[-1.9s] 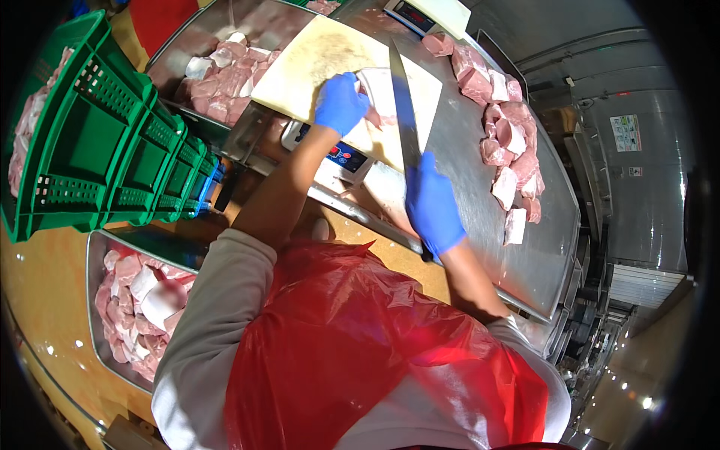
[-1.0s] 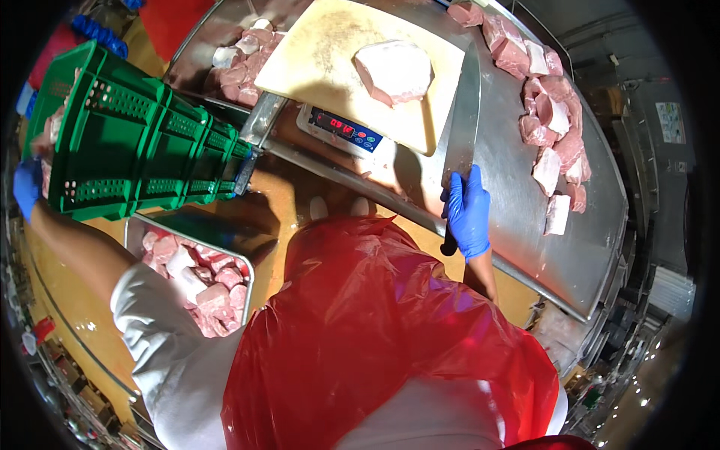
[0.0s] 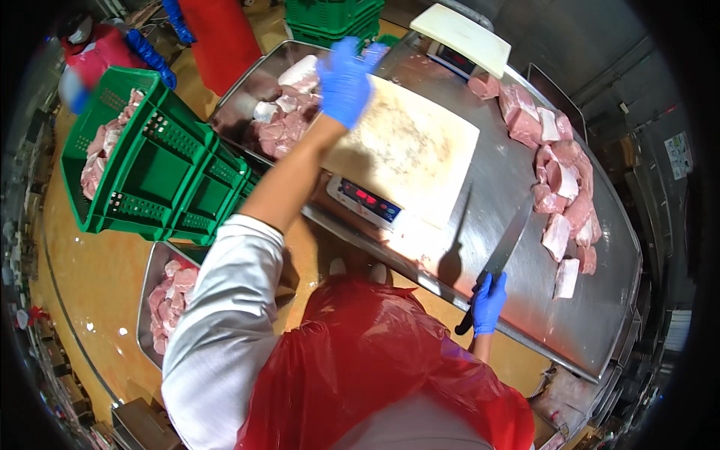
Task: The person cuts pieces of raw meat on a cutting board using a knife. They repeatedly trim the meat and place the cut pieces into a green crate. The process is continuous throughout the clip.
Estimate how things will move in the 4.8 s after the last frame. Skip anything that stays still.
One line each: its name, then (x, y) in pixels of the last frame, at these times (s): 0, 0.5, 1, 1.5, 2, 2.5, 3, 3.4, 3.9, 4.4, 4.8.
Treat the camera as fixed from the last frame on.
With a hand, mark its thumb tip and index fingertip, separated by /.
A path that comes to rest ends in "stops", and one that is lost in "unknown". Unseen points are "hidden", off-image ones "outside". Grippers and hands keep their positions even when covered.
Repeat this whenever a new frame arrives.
large black-handled knife: (499, 256) (519, 276) (536, 327) (539, 323) (543, 229) (506, 171) (391, 160) (405, 191) (421, 185) (460, 200) (434, 127)
long fat-capped pork chunk: (556, 236) (556, 236) (554, 230) (530, 237) (414, 152) (398, 153) (392, 153) stops
left hand: (374, 83)/(380, 61) (513, 220)/(520, 210) (545, 244)/(544, 211) (531, 233)/(530, 216) (417, 164)/(423, 113) (300, 237)/(299, 230) (376, 181)/(369, 169) (379, 188)/(374, 190) (384, 182)/(369, 170) (82, 133)/(73, 137) (369, 133)/(372, 122)
right hand: (487, 274)/(487, 276) (504, 291)/(503, 295) (523, 335)/(520, 336) (527, 331)/(523, 333) (534, 255)/(535, 255) (490, 207)/(491, 205) (406, 185)/(413, 178) (433, 215)/(437, 209) (445, 224)/(452, 217) (460, 232)/(464, 231) (430, 139)/(427, 138)

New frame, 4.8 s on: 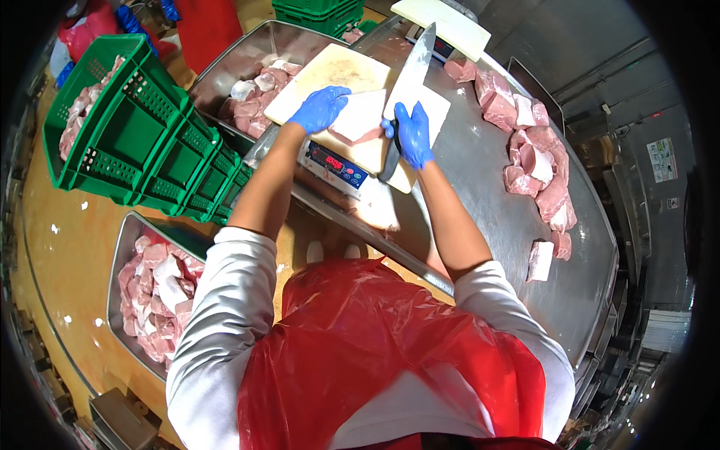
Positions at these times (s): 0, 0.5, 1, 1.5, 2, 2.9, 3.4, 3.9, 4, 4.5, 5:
large black-handled knife: (404, 94) (355, 123) (399, 186) (347, 138) (440, 186) (371, 112) (404, 189) (378, 158) (371, 158) (380, 173) (431, 179)
long fat-capped pork chunk: (358, 116) (377, 121) stops
small pork trimming: hidden (343, 134) (333, 138) (336, 145) (63, 126) hidden hidden hidden hidden hidden hidden
pink pork slice: hidden hidden hidden hidden hidden hidden hidden (348, 124) (346, 127) (328, 138) (63, 131)
left hand: (341, 100)/(344, 90) (343, 147)/(340, 132) (331, 144)/(325, 140) (334, 147)/(328, 140) (63, 92)/(57, 94) (356, 135)/(353, 133) (348, 143)/(343, 142) (356, 142)/(347, 148) (356, 145)/(350, 152) (316, 132)/(315, 131) (64, 103)/(56, 101)
right hand: (399, 106)/(397, 105) (370, 152)/(375, 146) (440, 223)/(441, 211) (363, 168)/(369, 164) (436, 217)/(438, 217) (381, 141)/(388, 132) (431, 228)/(433, 217) (393, 212)/(400, 199) (387, 204)/(393, 192) (399, 210)/(402, 201) (421, 215)/(429, 213)

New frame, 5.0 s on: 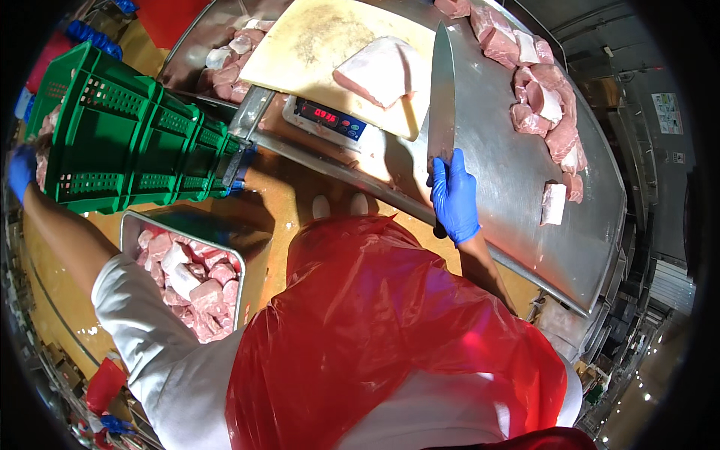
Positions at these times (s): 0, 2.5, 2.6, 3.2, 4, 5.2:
large black-handled knife: (441, 124) outside outside (513, 235) (503, 278) (426, 117)
rectangular fat-capped pork chunk: (554, 204) (554, 204) (554, 204) (554, 204) (534, 171) (370, 48)
left hand: (35, 134)/(28, 135) (146, 177)/(143, 168) (155, 173)/(153, 164) (493, 186)/(506, 181) (531, 177)/(538, 164) (325, 117)/(321, 104)

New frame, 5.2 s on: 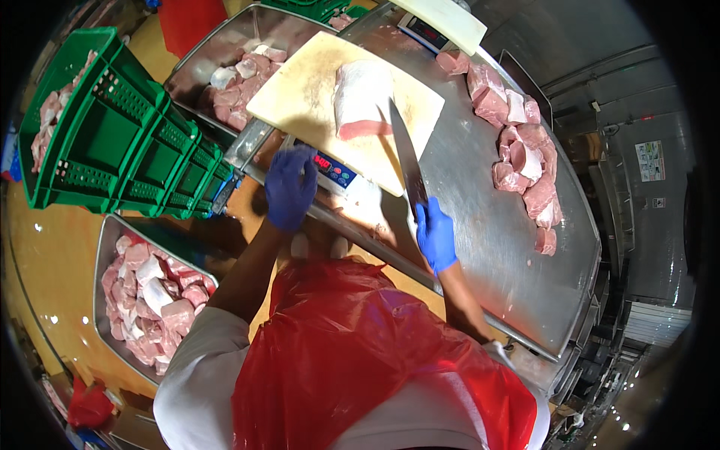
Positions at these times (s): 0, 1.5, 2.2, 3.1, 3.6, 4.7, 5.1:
large black-handled knife: (411, 171) (467, 170) (457, 150) (434, 172) (351, 98) (393, 168) (443, 190)
pink pork slice: hidden hidden hidden hidden (334, 110) (270, 131) (39, 127)
left hand: (317, 163)/(316, 150) (131, 90)/(122, 95) (363, 113)/(362, 73) (285, 151)/(283, 144) (331, 122)/(328, 127) (252, 122)/(252, 121) unknown
right hand: (420, 204)/(423, 202) (475, 195)/(477, 191) (454, 180)/(456, 180) (465, 192)/(464, 181) (366, 131)/(375, 127) (424, 202)/(426, 192) (439, 221)/(440, 224)

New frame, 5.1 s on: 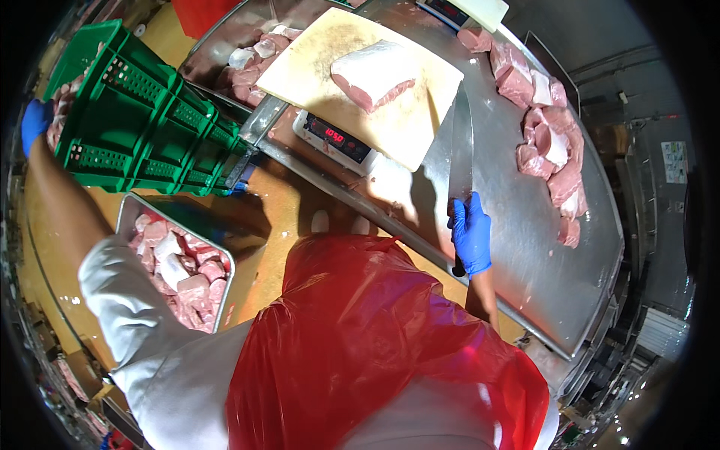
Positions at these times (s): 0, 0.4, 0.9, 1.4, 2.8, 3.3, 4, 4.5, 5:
large black-handled knife: (461, 169) (476, 149) (427, 139) (373, 117) (451, 140) (462, 126) (385, 123) (353, 68) (395, 151)
rectangular fat-capped pork chunk: (374, 74) (379, 78) (360, 81) (360, 81) (360, 81) (380, 88) (356, 90) stops
small pork trimming: hidden hidden hidden (340, 108) (57, 111) hidden hidden hidden hidden
pink pork slice: hidden hidden hidden hidden hidden hidden (350, 99) (347, 96) (327, 110)
left hand: (67, 64)/(63, 60) (404, 90)/(406, 50) (343, 111)/(345, 95) (343, 121)/(339, 119) (64, 68)/(59, 69) (364, 101)/(383, 61) (347, 107)/(340, 114) (345, 101)/(338, 102) (317, 102)/(314, 108)
right hand: (457, 201)/(458, 204) (467, 184)/(470, 184) (437, 179)/(443, 176) (403, 143)/(408, 134) (456, 175)/(459, 174) (458, 157)/(464, 157) (405, 148)/(408, 140) (369, 116)/(380, 105) (424, 192)/(427, 179)

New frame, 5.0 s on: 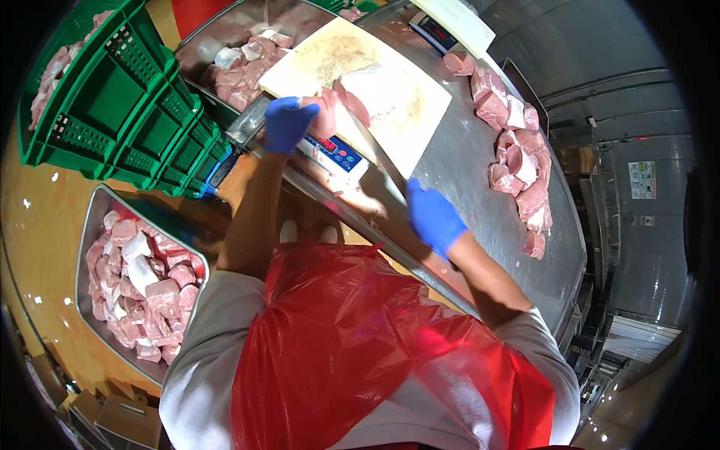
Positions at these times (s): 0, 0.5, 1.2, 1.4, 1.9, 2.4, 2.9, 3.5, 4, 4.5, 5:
large black-handled knife: (385, 161) (331, 119) (432, 135) (462, 149) (435, 137) (399, 96) (452, 187) (478, 297) (487, 292) (477, 214) (352, 73)
rectangular fat-capped pork chunk: (371, 94) (371, 94) (371, 94) (371, 94) (350, 100) (349, 89) (321, 26) hidden hidden hidden hidden
thick fat-capped pork chunk: (521, 164) (521, 164) (521, 164) (521, 164) (521, 164) (521, 164) (521, 164) (521, 164) (505, 167) (383, 86) (364, 84)
pink pork slice: (321, 116) (303, 134) hidden hidden hidden hidden hidden hidden hidden hidden hidden
left hand: (312, 107)/(306, 113) (300, 124)/(303, 124) unknown
right hand: (410, 201)/(414, 190) (348, 163)/(354, 153) (430, 168)/(432, 158) (454, 172)/(452, 167) (432, 151)/(425, 144) (395, 107)/(391, 91) (443, 206)/(440, 197) (469, 304)/(466, 300) (478, 298)/(476, 295) (475, 218)/(472, 216) (367, 113)/(377, 106)

